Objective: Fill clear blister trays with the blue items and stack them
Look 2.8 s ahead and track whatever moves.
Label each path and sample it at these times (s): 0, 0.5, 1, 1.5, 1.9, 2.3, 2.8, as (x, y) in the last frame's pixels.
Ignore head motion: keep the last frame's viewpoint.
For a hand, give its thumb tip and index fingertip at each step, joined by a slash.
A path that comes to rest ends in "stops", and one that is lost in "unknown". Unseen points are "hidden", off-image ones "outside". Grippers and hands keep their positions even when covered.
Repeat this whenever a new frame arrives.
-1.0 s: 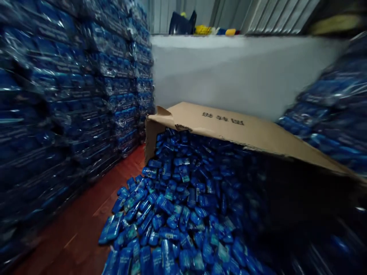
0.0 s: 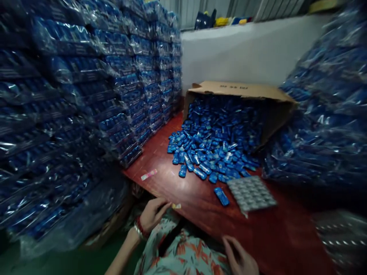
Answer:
clear blister tray: (251, 193) (251, 193) (251, 193) (250, 189) (253, 192) (253, 192) (255, 177)
small blue packet: (221, 196) (221, 196) (214, 185) (222, 187) stops
left hand: (170, 204)/(172, 206) (176, 182)/(169, 165) (185, 159)/(184, 155) (179, 136)/(177, 135) (182, 140)/(178, 137) (190, 156)/(190, 154) (209, 146)/(211, 144)

